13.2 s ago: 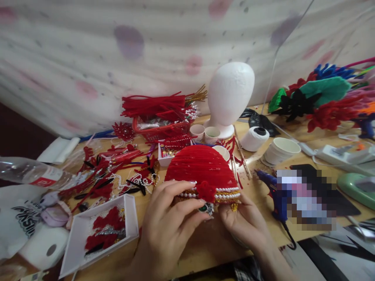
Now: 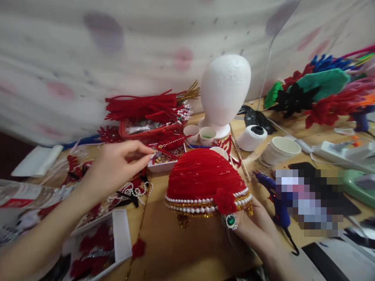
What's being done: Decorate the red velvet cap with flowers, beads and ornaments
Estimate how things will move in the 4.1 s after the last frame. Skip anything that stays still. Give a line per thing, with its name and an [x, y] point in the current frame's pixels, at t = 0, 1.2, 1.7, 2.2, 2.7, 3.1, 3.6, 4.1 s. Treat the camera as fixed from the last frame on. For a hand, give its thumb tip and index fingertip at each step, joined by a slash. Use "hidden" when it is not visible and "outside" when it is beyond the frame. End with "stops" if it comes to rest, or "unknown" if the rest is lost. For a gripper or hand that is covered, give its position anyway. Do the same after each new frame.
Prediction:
red velvet cap with pearl trim: [205, 181] [209, 173] [207, 173] [207, 172] [199, 173] [199, 175] hidden hidden
silver rhinestone brooch setting: [231, 222] [243, 205] [240, 203] [238, 202] [207, 210] [212, 216] hidden hidden
green gem: [231, 221] [243, 205] [241, 202] [239, 201] [208, 204] hidden hidden hidden
small pink gem ornament: [152, 158] [179, 223] [181, 221] [179, 220] hidden hidden hidden hidden
left hand: [152, 155]/[155, 155] [176, 220]/[182, 216] [178, 222]/[182, 216] [178, 219]/[182, 215] [189, 236]/[201, 237] [201, 236]/[215, 232] [134, 158]/[138, 155] [145, 155]/[153, 153]
right hand: [229, 191]/[226, 179] [233, 186]/[231, 175] [231, 187]/[232, 176] [232, 188]/[234, 180] [226, 195]/[227, 187] [226, 192]/[223, 181] unknown

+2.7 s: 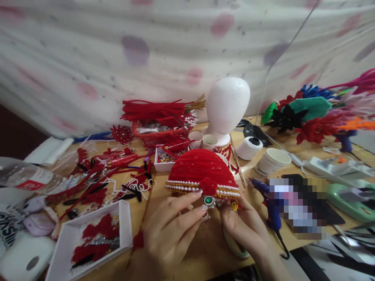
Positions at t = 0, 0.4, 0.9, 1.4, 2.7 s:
left hand: [195, 216]/[207, 212] [205, 216]/[218, 211] [151, 151]/[154, 149] [158, 151]/[165, 150] [201, 215]/[216, 211]

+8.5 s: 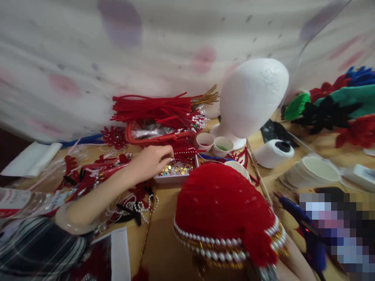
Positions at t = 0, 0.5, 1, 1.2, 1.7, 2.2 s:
silver rhinestone brooch setting: hidden [230, 241] [222, 237] [220, 239] [234, 261] [236, 260]
yellow gem: hidden [241, 275] outside outside outside hidden
left hand: [170, 160]/[171, 162] [229, 264]/[235, 275] [241, 280]/outside [251, 280]/outside outside outside

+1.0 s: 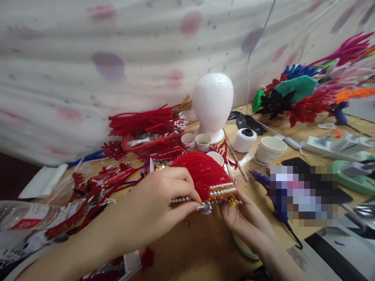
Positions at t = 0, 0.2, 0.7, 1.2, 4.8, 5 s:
silver rhinestone brooch setting: [206, 208] [205, 210] [205, 210] [207, 210] hidden [235, 203]
yellow gem: [200, 207] [202, 207] [206, 208] hidden hidden [235, 203]
left hand: [196, 204]/[201, 213] [202, 204]/[202, 214] [201, 206]/[213, 208] [205, 205]/[214, 201] [158, 162]/[159, 163] [150, 200]/[151, 197]

